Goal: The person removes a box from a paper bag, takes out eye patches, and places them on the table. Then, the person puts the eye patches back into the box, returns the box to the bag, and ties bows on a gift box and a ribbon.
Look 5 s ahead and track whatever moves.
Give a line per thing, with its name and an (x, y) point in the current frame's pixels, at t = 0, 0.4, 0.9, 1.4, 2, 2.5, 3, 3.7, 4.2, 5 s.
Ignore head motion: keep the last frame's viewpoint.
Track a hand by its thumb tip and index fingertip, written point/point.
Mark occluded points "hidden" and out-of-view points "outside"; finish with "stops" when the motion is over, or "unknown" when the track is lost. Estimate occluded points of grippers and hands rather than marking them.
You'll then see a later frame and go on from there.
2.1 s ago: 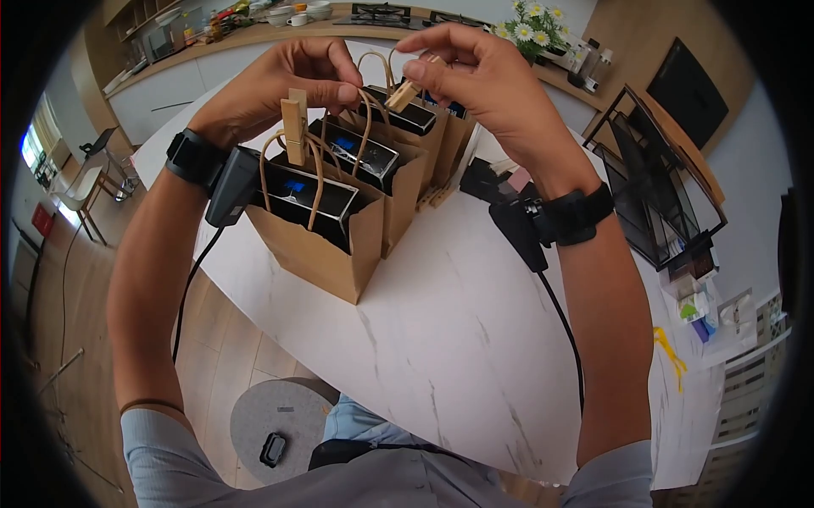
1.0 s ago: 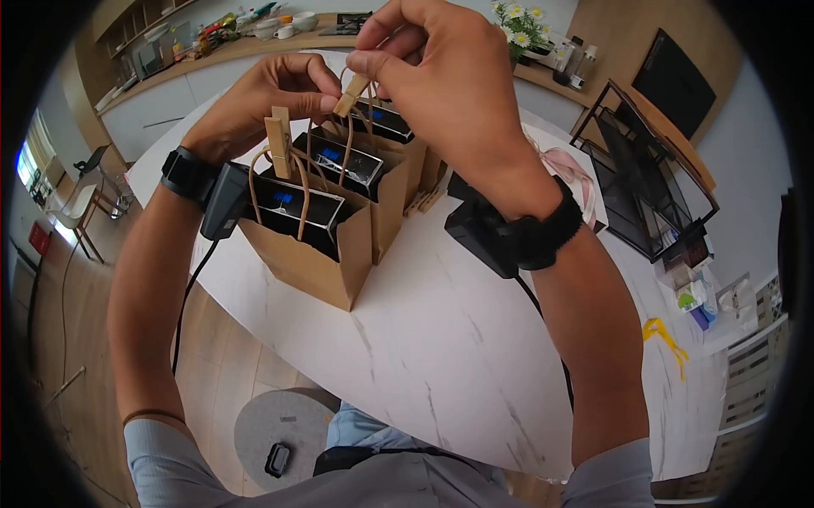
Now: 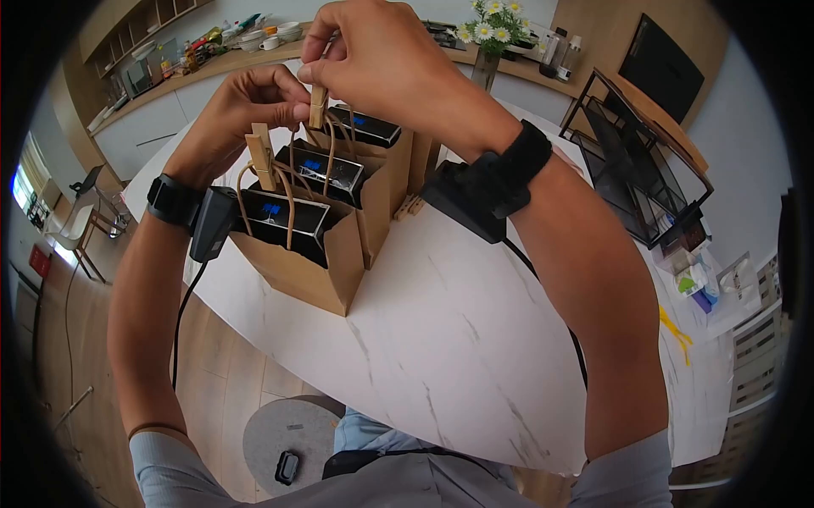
wooden clothespin: (416, 204) (416, 204) (416, 204) (416, 204) (429, 210) (452, 177) (406, 85) (359, 68) (356, 69) (355, 74)
left hand: (303, 113)/(301, 104) (305, 121)/(312, 101) (305, 118)/(305, 107) (279, 90)/(292, 86) (346, 96)/(356, 78) (344, 92)/(358, 69) (347, 73)/(346, 74) (345, 73)/(342, 72) stops
right hand: (314, 67)/(319, 58) (303, 77)/(315, 65) (308, 77)/(320, 66) (418, 114)/(413, 116) (438, 207)/(431, 203) (444, 177)/(450, 164) (426, 70)/(412, 72) (375, 38)/(378, 36) (369, 37)/(380, 37) (362, 41)/(368, 39)

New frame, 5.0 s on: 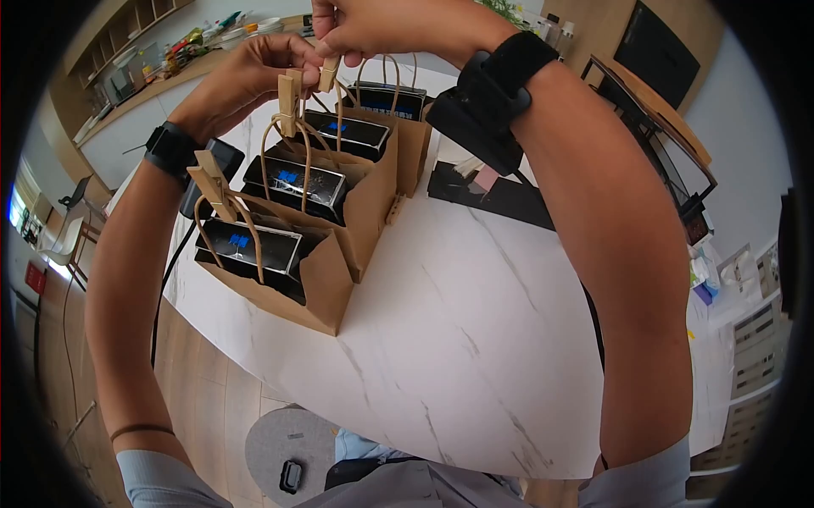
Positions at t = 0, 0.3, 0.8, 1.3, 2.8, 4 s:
wooden clothespin: (329, 71) (327, 72) (330, 69) (332, 70) (338, 56) (338, 56)
wooden clothespin: (396, 210) (396, 210) (396, 210) (396, 210) (457, 91) (428, 58)
left hand: (313, 75)/(316, 70) (311, 77)/(312, 71) (316, 82)/(313, 73) (320, 75)/(318, 71) (371, 64)/(387, 35) (388, 49)/(387, 52)
right hand: (335, 32)/(342, 30) (329, 35)/(337, 35) (316, 37)/(330, 39) (329, 34)/(334, 30) (454, 89)/(447, 78) (441, 55)/(435, 52)

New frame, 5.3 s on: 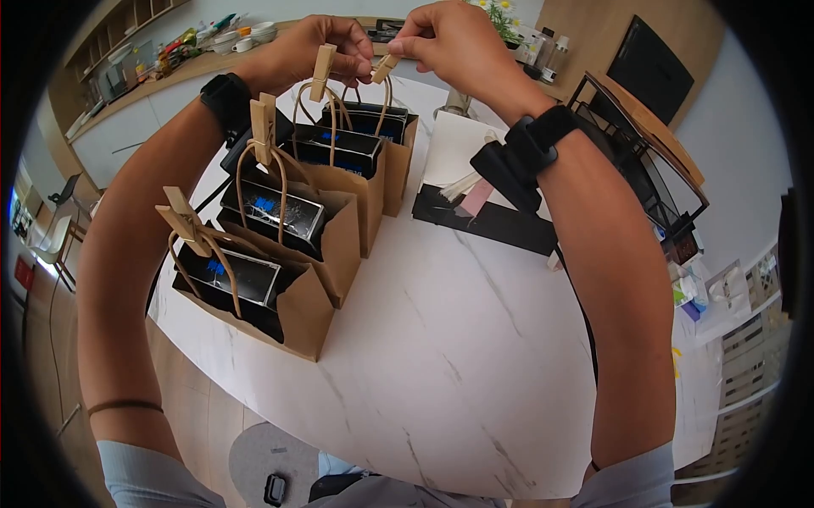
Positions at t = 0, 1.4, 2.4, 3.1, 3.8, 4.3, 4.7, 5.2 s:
white and black gift box: (481, 182) (481, 182) (530, 203) (535, 204) (554, 224) (547, 204) (529, 188) (536, 195)
pink and cream ribbon: (477, 190) (477, 190) (477, 190) (506, 159) (513, 189) (514, 192) (501, 206) (512, 213)
left hand: (371, 66)/(371, 62) (361, 67)/(361, 65) outside/(271, 464) (430, 169)/(415, 166) (427, 245)/(422, 215) (430, 237)/(425, 192) (440, 225)/(421, 192) (491, 249)/(489, 227)
right hand: (399, 40)/(410, 41) (381, 34)/(391, 34) (574, 196)/(588, 194) (575, 206)/(566, 205) (594, 265)/(600, 242) (593, 267)/(607, 245) (581, 248)/(593, 235) (601, 251)/(596, 247)

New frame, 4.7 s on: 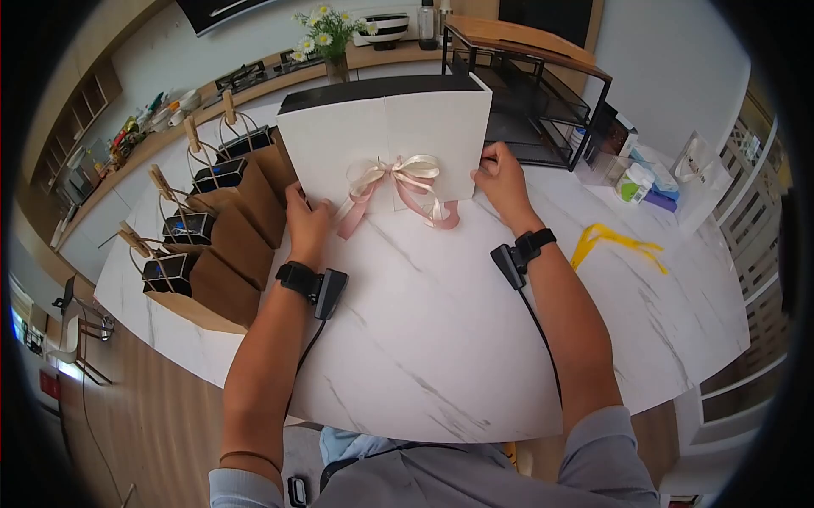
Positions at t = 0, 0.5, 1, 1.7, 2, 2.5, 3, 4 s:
white and black gift box: (385, 142) (386, 144) (386, 144) (386, 144) (386, 142) (390, 168) (405, 240) (409, 239)
pink and cream ribbon: (389, 169) (389, 168) (390, 168) (390, 168) (392, 162) (390, 167) (396, 226) (408, 221)
left hand: (327, 203)/(306, 183) (353, 202)/(348, 186) (368, 216)/(359, 198) (324, 194)/(293, 175) (321, 178)/(308, 167) (307, 201)/(292, 200) (317, 251)/(303, 222) (286, 275)/(293, 264)
right hand: (471, 174)/(479, 157) (472, 165)/(469, 164) (427, 228)/(436, 222) (449, 201)/(462, 173) (460, 181)/(497, 150) (485, 212)/(506, 184) (520, 244)/(517, 224) (591, 217)/(592, 234)

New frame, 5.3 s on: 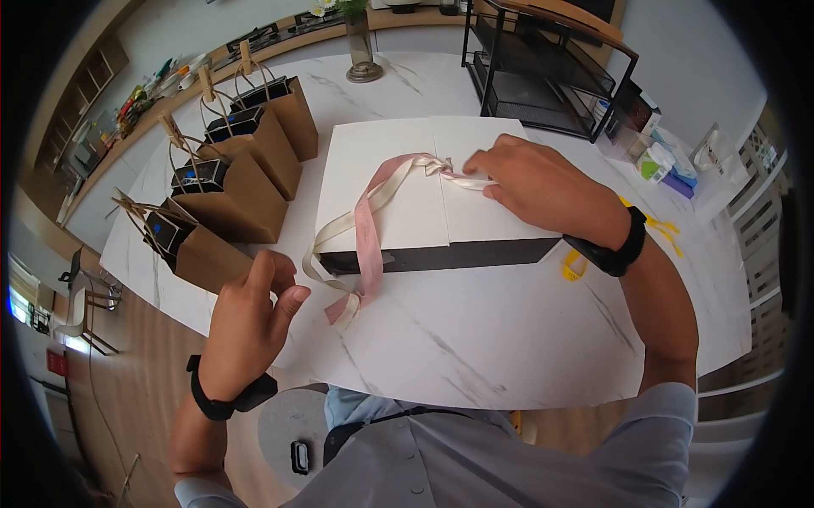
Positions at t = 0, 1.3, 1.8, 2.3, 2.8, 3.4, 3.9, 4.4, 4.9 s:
white and black gift box: (435, 190) (435, 190) (435, 190) (422, 189) (411, 166) (417, 166) (422, 168) (459, 188) (466, 168)
pink and cream ribbon: (435, 165) (433, 158) (429, 161) (429, 161) (405, 139) (431, 141) (428, 142) (475, 167) (487, 150)
brown paper bag: (203, 257) (213, 257) (216, 241) (222, 236) (207, 224) stops
left hand: (307, 289)/(291, 279) (230, 290)/(212, 281) (224, 293)/(213, 291) (233, 274)/(227, 270) (405, 227)/(347, 218) (340, 143)/(344, 137) (304, 179)/(308, 165) (339, 186)/(341, 175) (297, 139)/(304, 138)
right hand: (494, 194)/(480, 168) (499, 79)/(488, 74) (621, 140)/(635, 112) (511, 237)/(507, 176) (461, 129)/(460, 108) (500, 150)/(494, 134) (495, 168)/(504, 174) (545, 190)/(546, 197) (601, 185)/(593, 171)

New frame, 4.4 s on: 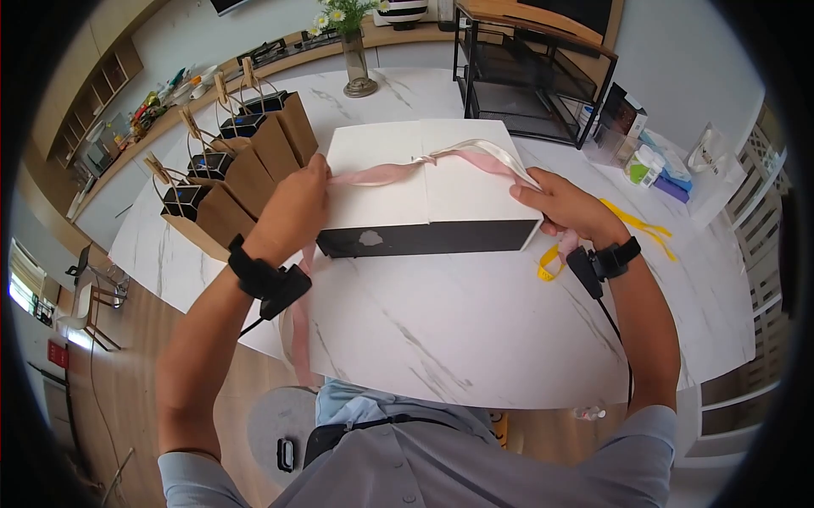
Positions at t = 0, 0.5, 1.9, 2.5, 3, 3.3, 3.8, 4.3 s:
white and black gift box: (426, 185) (433, 169) stops
pink and cream ribbon: (425, 159) (431, 142) (427, 131) (438, 132) (433, 132) (423, 90) (428, 125) (433, 97)
left hand: (320, 185)/(323, 176) (284, 143)/(291, 143) (364, 128)/(365, 126) (383, 140)/(369, 125) (365, 154)/(372, 146) (388, 104)/(380, 127) (414, 91)/(419, 107) (426, 105)/(436, 114)
right hand: (510, 186)/(517, 195) (573, 181)/(568, 170) (533, 141)/(538, 151) (470, 151)/(458, 134) (489, 141)/(507, 152) (494, 65)/(484, 95) (445, 101)/(437, 116) (451, 102)/(441, 116)

